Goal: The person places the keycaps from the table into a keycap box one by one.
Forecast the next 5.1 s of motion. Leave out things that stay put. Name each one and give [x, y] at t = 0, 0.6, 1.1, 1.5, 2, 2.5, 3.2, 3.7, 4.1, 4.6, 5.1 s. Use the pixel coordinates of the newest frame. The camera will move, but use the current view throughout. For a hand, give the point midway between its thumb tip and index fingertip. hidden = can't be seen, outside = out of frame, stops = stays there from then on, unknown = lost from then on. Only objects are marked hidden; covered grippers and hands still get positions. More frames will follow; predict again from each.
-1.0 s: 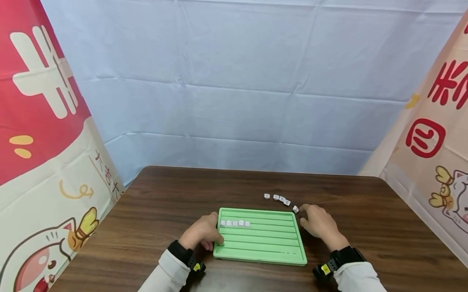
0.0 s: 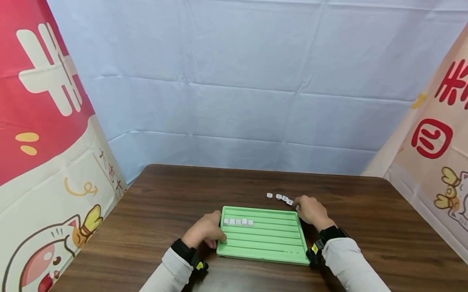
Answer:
small white keycap: [298, 208] hidden hidden hidden [299, 206] [298, 205] [281, 211] [270, 218] [261, 222] [258, 222] [256, 224]
right hand: [301, 209] [306, 211] [306, 213] [307, 213] [303, 206] [302, 207] [286, 212] [275, 219] [266, 223] [262, 224] [260, 225]

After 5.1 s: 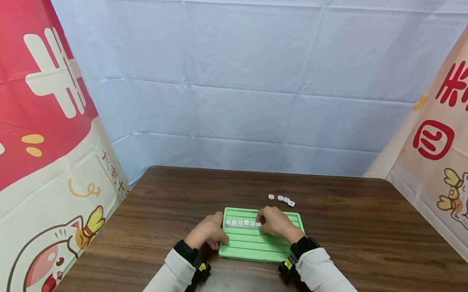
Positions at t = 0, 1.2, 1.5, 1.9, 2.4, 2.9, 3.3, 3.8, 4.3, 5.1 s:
right hand: [263, 226] [262, 225] [262, 217] [263, 217] [272, 213] [285, 209] [291, 206] [293, 203] stops

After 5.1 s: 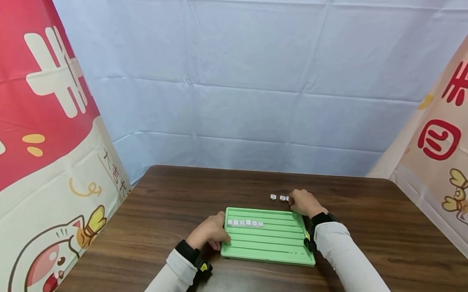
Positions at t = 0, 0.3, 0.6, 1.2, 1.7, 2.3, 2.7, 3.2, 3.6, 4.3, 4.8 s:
small white keycap: hidden hidden hidden hidden [285, 203] [284, 206] [281, 208] [281, 209] [280, 210] [275, 217] [268, 222]
right hand: [297, 207] [296, 206] [293, 201] [288, 202] [288, 204] [288, 207] [284, 210] [283, 211] [283, 213] [279, 218] [273, 224]

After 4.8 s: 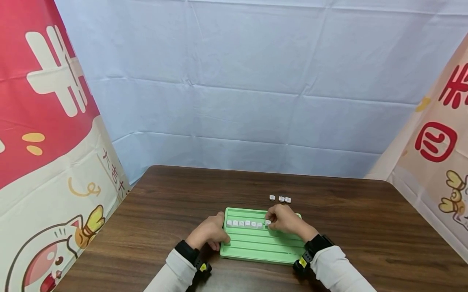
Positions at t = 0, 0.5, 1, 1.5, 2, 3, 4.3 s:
right hand: [273, 224] [271, 227] [270, 228] [270, 228] [269, 226] [275, 214] [283, 199]

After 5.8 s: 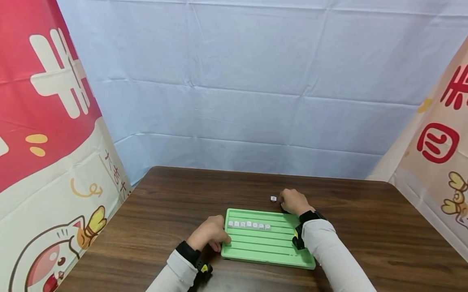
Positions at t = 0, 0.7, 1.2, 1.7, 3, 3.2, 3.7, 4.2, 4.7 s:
small white keycap: hidden hidden [279, 206] [280, 208] [279, 214] [280, 216] [277, 222] [275, 226] [274, 227]
right hand: [287, 204] [286, 204] [282, 206] [283, 208] [284, 216] [285, 219] [282, 224] [281, 229] [279, 229]

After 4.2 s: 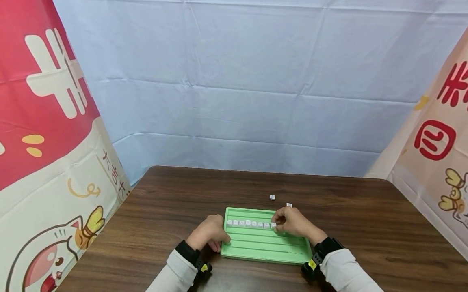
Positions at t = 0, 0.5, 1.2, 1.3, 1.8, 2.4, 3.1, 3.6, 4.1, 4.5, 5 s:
right hand: [279, 227] [277, 228] [276, 228] [276, 228] [279, 224] [280, 221] [283, 216] [287, 209] [289, 207] [289, 208] [293, 208]

